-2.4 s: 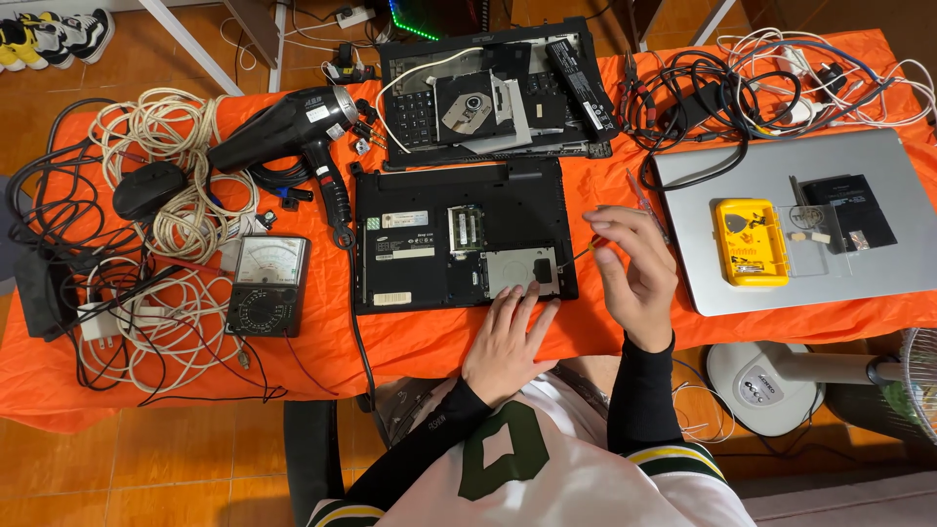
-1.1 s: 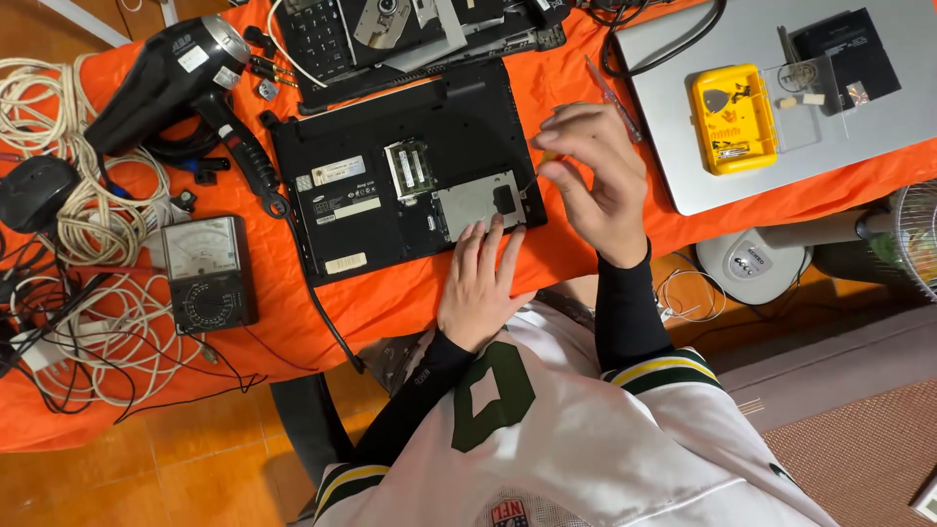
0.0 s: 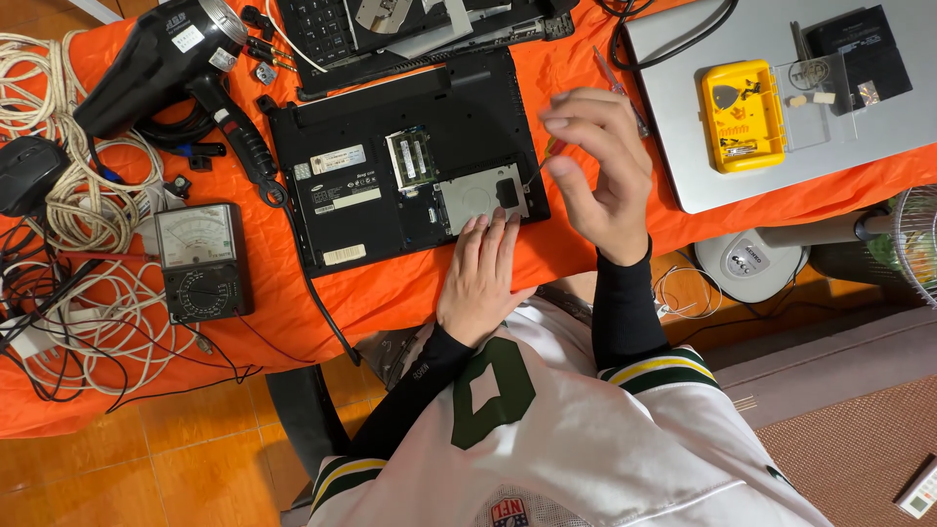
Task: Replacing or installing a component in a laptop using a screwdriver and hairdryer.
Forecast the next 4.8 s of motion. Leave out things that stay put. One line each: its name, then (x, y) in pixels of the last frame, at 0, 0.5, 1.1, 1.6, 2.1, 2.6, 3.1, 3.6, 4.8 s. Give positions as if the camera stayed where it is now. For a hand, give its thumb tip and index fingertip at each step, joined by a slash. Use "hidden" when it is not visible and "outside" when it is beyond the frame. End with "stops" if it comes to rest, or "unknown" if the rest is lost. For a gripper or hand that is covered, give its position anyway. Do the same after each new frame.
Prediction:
right hand: (539, 155)/(551, 126) (560, 151)/(564, 125) (556, 156)/(561, 141) (556, 153)/(553, 124) (551, 152)/(552, 131) stops

